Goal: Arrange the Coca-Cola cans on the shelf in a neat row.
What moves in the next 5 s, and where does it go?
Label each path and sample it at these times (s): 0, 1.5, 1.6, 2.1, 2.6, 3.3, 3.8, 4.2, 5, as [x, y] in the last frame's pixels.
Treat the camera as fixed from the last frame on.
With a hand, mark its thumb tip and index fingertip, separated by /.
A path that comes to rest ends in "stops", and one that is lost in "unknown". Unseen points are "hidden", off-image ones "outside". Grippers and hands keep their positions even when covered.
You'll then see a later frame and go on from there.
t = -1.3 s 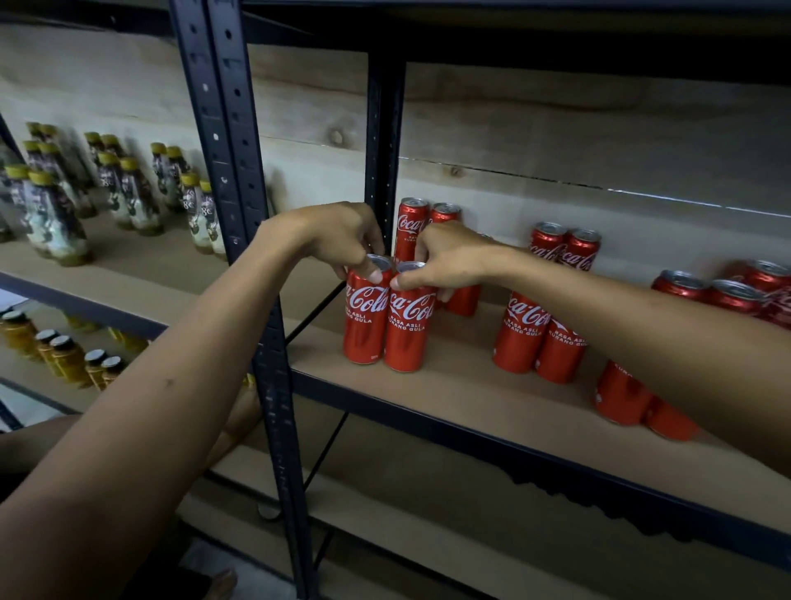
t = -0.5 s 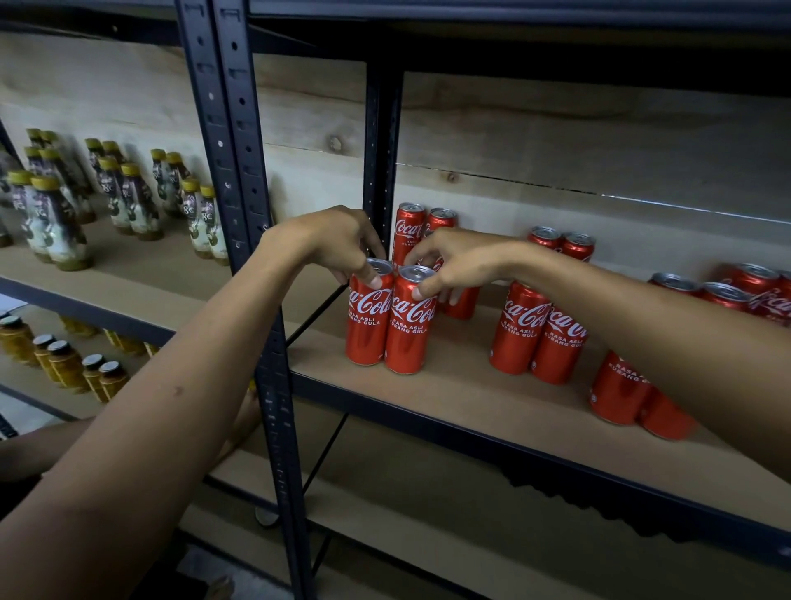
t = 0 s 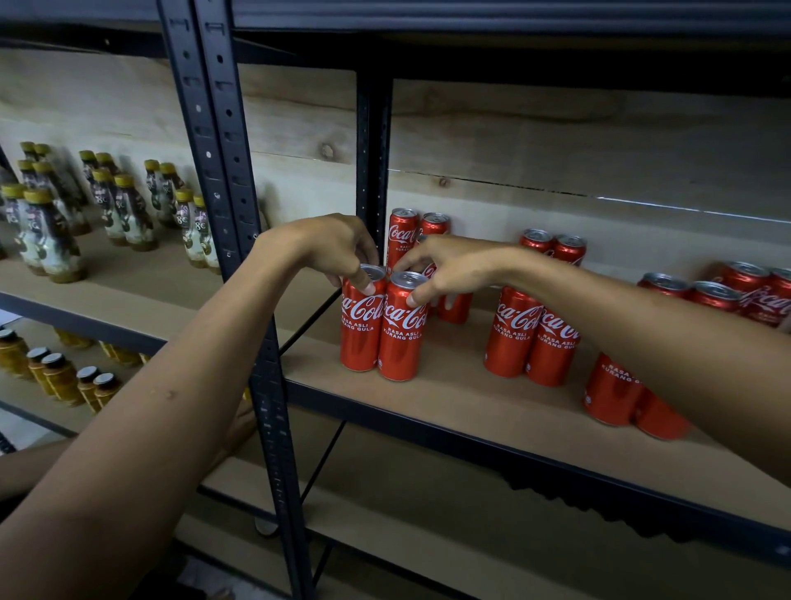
red Coca-Cola can: [433, 229] [427, 232] [423, 233] [416, 237] [417, 237] [423, 231] stops
left hand: [372, 289]/[377, 267] [398, 223]/[405, 213] [395, 224]/[404, 212] [395, 223]/[395, 214] [396, 217]/[398, 214] [419, 207]/[423, 189] [531, 190]/[539, 191] [635, 276]/[638, 270] [621, 588]/[661, 564]
right hand: [407, 300]/[391, 275] [422, 222]/[428, 220] [418, 221]/[423, 217] [415, 226]/[421, 224] [416, 226]/[421, 227] [434, 209]/[438, 196] [570, 202]/[562, 203] [790, 274]/[784, 264] outside/[720, 580]

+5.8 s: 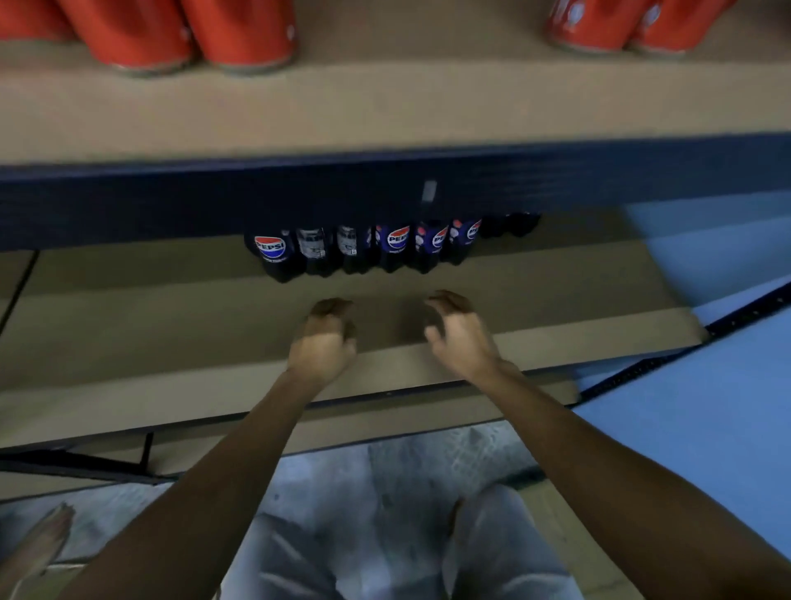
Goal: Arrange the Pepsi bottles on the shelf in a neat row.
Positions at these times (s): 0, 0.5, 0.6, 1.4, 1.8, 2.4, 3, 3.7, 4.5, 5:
Pepsi bottle: [462, 238] [462, 238] [462, 238] [462, 238] [469, 226] [472, 226] [536, 264] [701, 278] [688, 267] [669, 259]
left hand: [349, 333]/[348, 305] [341, 266]/[335, 256] [342, 261]/[336, 253] [352, 273]/[351, 262] [349, 275]/[344, 263] [355, 280]/[355, 272] [453, 303]/[451, 297] [524, 286]/[520, 277] stops
right hand: [428, 324]/[428, 298] [406, 270]/[417, 254] [402, 262]/[416, 245] [417, 259]/[422, 255] [450, 252]/[478, 237] [446, 257]/[472, 233] [502, 292]/[530, 267] [644, 305]/[685, 298] [636, 301]/[665, 299] [624, 303]/[636, 315]

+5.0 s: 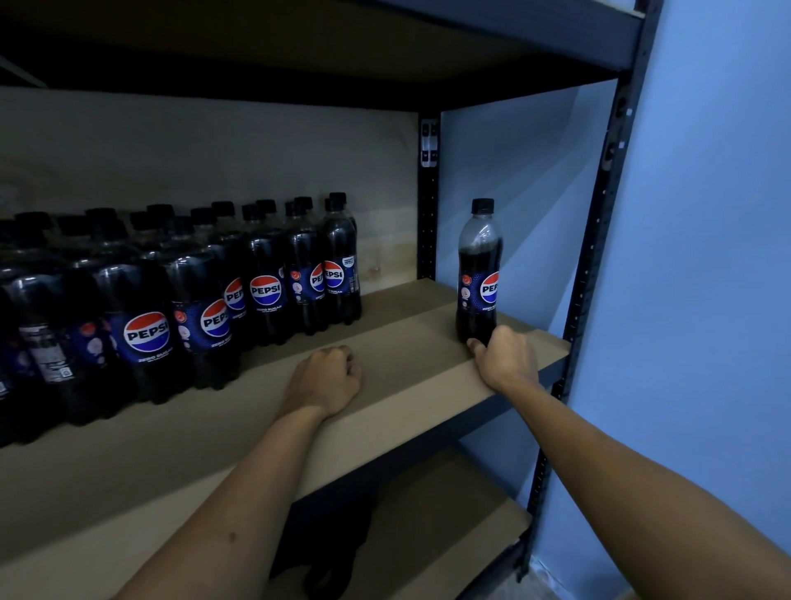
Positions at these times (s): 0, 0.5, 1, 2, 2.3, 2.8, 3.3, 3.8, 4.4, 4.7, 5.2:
Pepsi bottle: [478, 275] [478, 274] [478, 274] [478, 274] [478, 274] [478, 274] [478, 274] [478, 274] [447, 261] stops
Pepsi bottle: [201, 307] [201, 307] [201, 307] [210, 302] [214, 302] [308, 289] [415, 279] [414, 282] [414, 282] [414, 282] [429, 279]
Pepsi bottle: [136, 314] [136, 314] [136, 314] [144, 310] [150, 310] [254, 299] [373, 281] [374, 281] [368, 277] [370, 275] [384, 274]
left hand: [355, 363]/[352, 361] [350, 358]/[346, 358] [220, 395]/[227, 396] [167, 380]/[124, 365] [182, 375]/[123, 359] [283, 355]/[248, 336] [395, 334]/[364, 319] [398, 333]/[365, 316] [388, 322]/[363, 310] [389, 320]/[365, 309] [403, 323]/[374, 310]
right hand: [472, 339]/[490, 347] [424, 361]/[433, 343] [303, 372]/[308, 362] [193, 368]/[213, 327] [197, 368]/[211, 327] [295, 355]/[306, 318] [403, 331]/[419, 315] [479, 325]/[500, 309] [437, 313]/[441, 298] [455, 305]/[460, 294] [428, 330]/[439, 307]

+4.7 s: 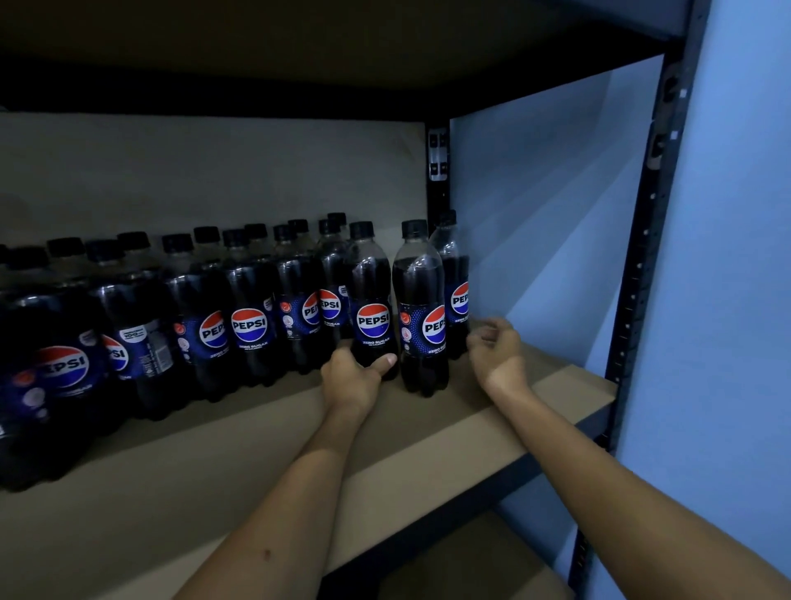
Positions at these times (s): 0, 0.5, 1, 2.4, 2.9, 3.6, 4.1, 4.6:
Pepsi bottle: [421, 309] [438, 307] [490, 295] hidden hidden [489, 289] stops
Pepsi bottle: [370, 303] [384, 302] [423, 299] [421, 311] [421, 311] [421, 311] [421, 311] hidden
Pepsi bottle: outside outside outside outside outside outside [325, 351] [426, 317]
Pepsi bottle: [15, 393] [15, 393] [15, 393] [15, 393] [15, 370] [108, 390] [392, 341] [485, 316]
left hand: [391, 356]/[365, 343] [407, 360]/[375, 344] [447, 357]/[407, 345] outside outside [52, 512]/outside [361, 430]/[318, 399] [455, 400]/[418, 377]
right hand: [470, 336]/[476, 323] [437, 368]/[450, 340] [483, 351]/[502, 329] outside/[52, 448] outside/[62, 413] [83, 505]/[135, 438] [373, 422]/[395, 384] [468, 402]/[502, 399]

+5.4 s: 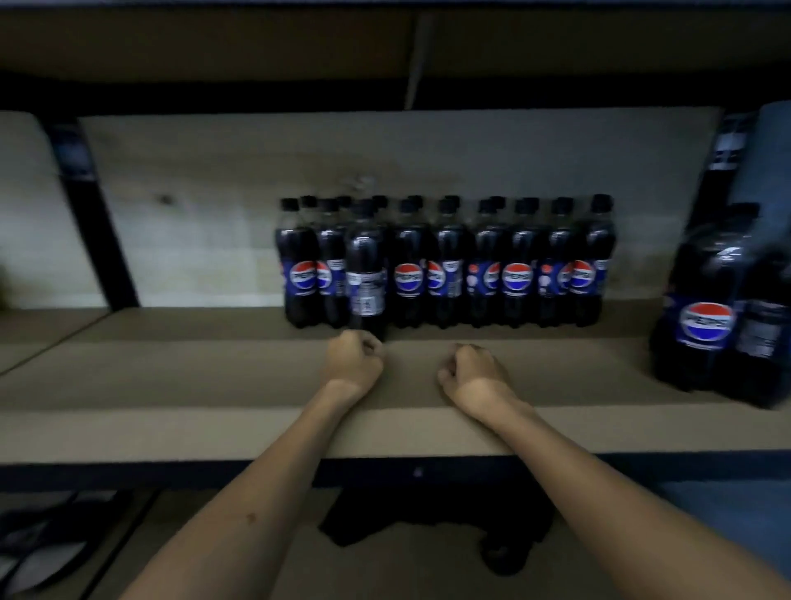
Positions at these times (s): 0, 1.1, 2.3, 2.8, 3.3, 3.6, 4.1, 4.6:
Pepsi bottle: [366, 272] [404, 281] [624, 285] [622, 287] [622, 287] hidden hidden hidden
Pepsi bottle: [297, 264] [339, 280] [574, 283] [573, 291] stops
Pepsi bottle: hidden [374, 264] [374, 264] [374, 264] [374, 264] [370, 263] [358, 261] [359, 262]
left hand: [373, 354]/[382, 356] [359, 337]/[331, 322] [586, 333]/[559, 317] [494, 337]/[482, 320] [323, 325]/[318, 317] [342, 312]/[319, 291] [351, 309]/[316, 292] [337, 316]/[313, 294]
right hand: [440, 368]/[453, 366] [380, 340]/[411, 319] [603, 343]/[627, 330] [546, 359]/[543, 350] [370, 324]/[384, 312] [368, 315]/[393, 299] [355, 308]/[379, 296] [358, 308]/[378, 286]

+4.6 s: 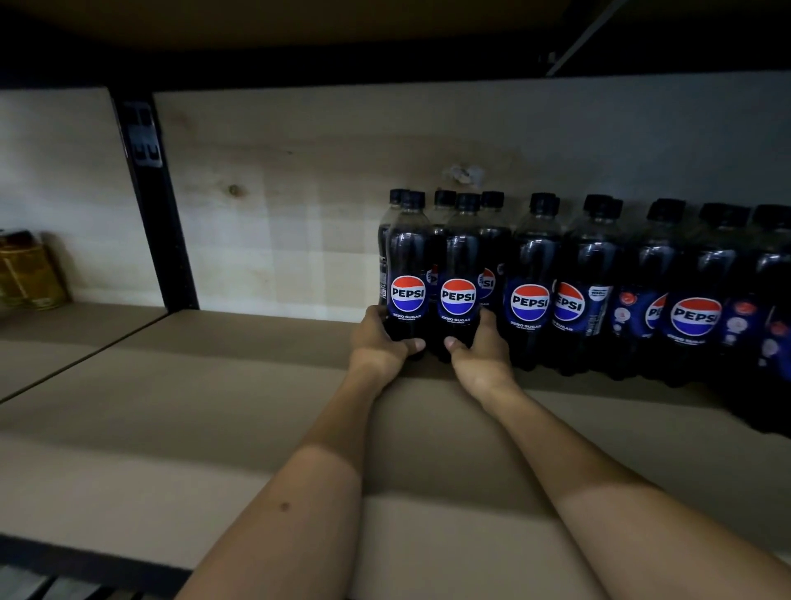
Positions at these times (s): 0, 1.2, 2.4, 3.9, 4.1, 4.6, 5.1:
Pepsi bottle: [409, 273] [186, 271] [169, 253] stops
Pepsi bottle: [460, 277] [233, 271] [203, 255] stops
Pepsi bottle: [439, 238] [439, 238] [439, 238] [439, 238] [439, 238] [434, 264] [423, 265]
left hand: [423, 345]/[392, 313] [203, 327]/[188, 308] [181, 302]/[177, 291] [285, 345]/[294, 337] [357, 341]/[357, 333] [407, 316]/[376, 303] [390, 307]/[358, 290]
right hand: [452, 338]/[476, 309] [228, 328]/[257, 299] [199, 304]/[223, 283] [382, 334]/[386, 326] [426, 331]/[443, 318] [424, 326]/[451, 296] [413, 316]/[436, 297]

